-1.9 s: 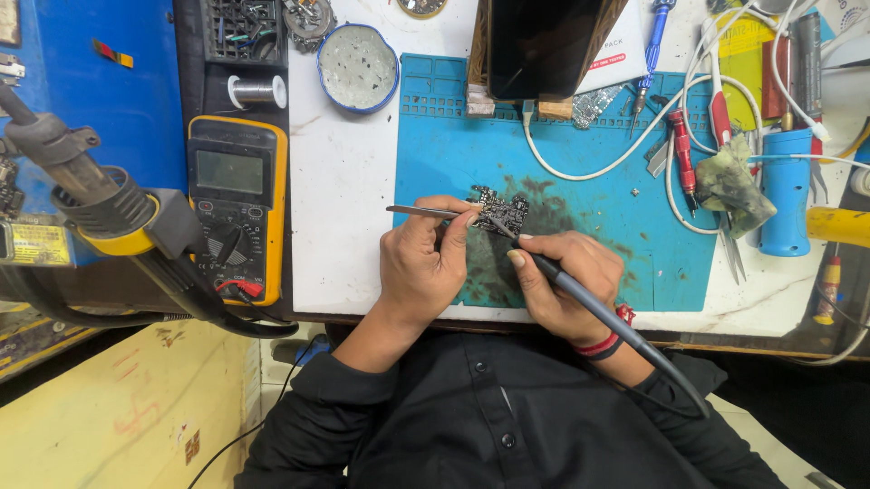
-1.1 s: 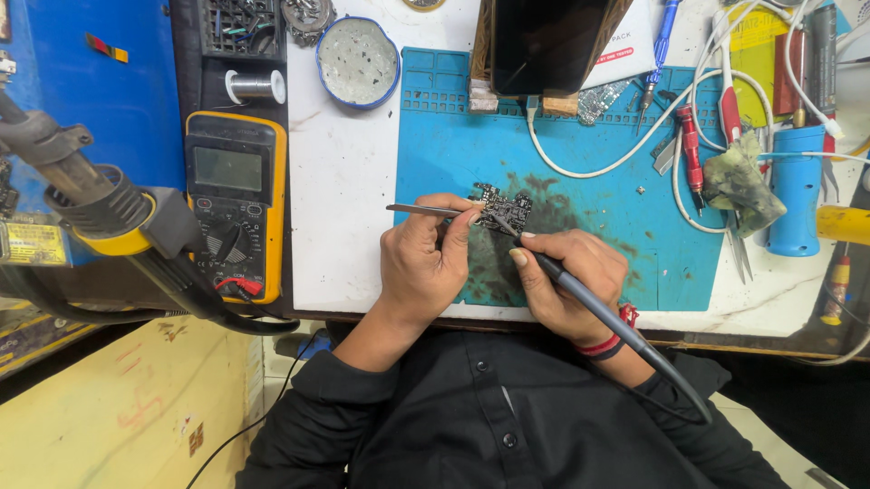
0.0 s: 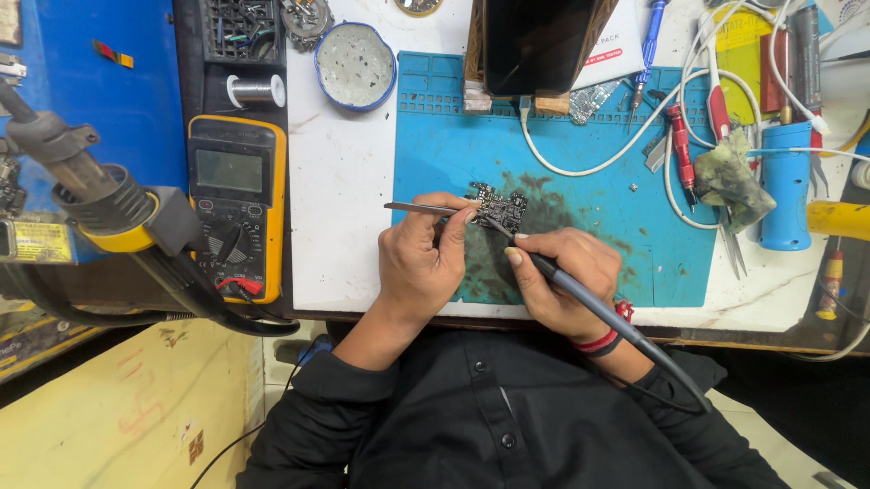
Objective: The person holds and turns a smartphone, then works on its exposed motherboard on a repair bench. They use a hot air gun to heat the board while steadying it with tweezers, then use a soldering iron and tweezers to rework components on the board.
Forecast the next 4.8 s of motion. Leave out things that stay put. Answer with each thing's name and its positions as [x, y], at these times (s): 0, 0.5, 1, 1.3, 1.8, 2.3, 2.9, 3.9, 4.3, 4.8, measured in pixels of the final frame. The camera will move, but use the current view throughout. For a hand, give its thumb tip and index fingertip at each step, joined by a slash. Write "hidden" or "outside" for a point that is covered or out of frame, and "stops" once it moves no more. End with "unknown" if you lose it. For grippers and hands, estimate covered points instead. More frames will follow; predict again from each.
grey soldering iron: [576, 289] [577, 288] [576, 291] [563, 279] [542, 283] [544, 280] [560, 276] [550, 282] stops
metal tweezers: [434, 211] [434, 210] [433, 211] [427, 209] [301, 117] [305, 114] [294, 124] [299, 108] stops
left hand: [468, 207]/[465, 201] [469, 208]/[464, 203] [470, 209]/[465, 204] [466, 209]/[461, 201] [342, 103]/[329, 88] [339, 93]/[331, 87] [330, 101]/[321, 92] [333, 88]/[324, 79] stops
right hand: [509, 247]/[524, 240] [511, 248]/[524, 241] [515, 249]/[527, 244] [522, 235]/[527, 216] [507, 241]/[519, 215] [508, 244]/[520, 218] [523, 241]/[551, 212] [508, 243]/[529, 220] stops

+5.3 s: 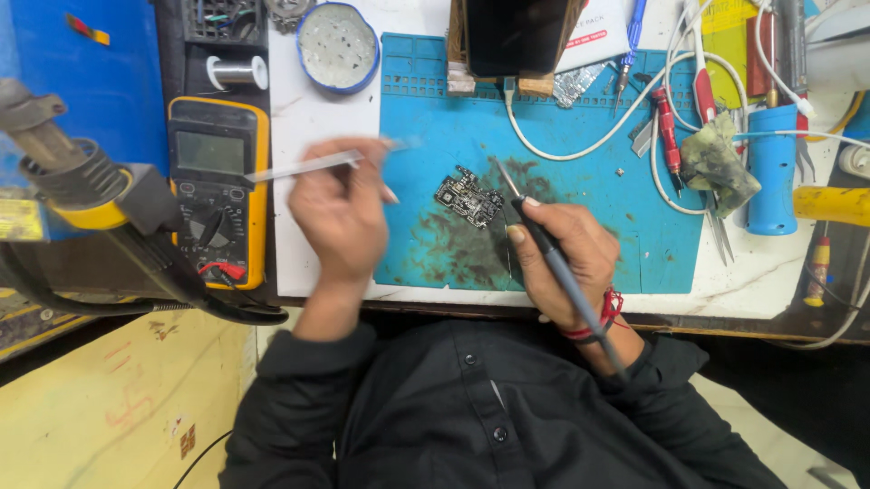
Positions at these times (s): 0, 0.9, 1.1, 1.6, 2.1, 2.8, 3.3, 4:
grey soldering iron: [560, 268] [564, 285] [562, 285] [560, 284] [559, 282] [508, 243] [531, 248] [573, 285]
metal tweezers: [326, 162] [400, 222] [400, 222] [397, 218] [399, 211] [392, 183] [389, 184] [402, 204]
left hand: [373, 151]/[366, 145] [443, 210]/[436, 206] [442, 209]/[436, 207] [441, 205]/[433, 205] [441, 201]/[436, 201] [435, 180]/[427, 179] [436, 179]/[426, 177] [441, 199]/[432, 201]
right hand: [511, 227]/[527, 204] [502, 243]/[510, 231] [501, 242]/[509, 231] [501, 241]/[507, 230] [501, 237]/[507, 229] [477, 217]/[492, 178] [495, 211]/[526, 168] [510, 245]/[515, 240]

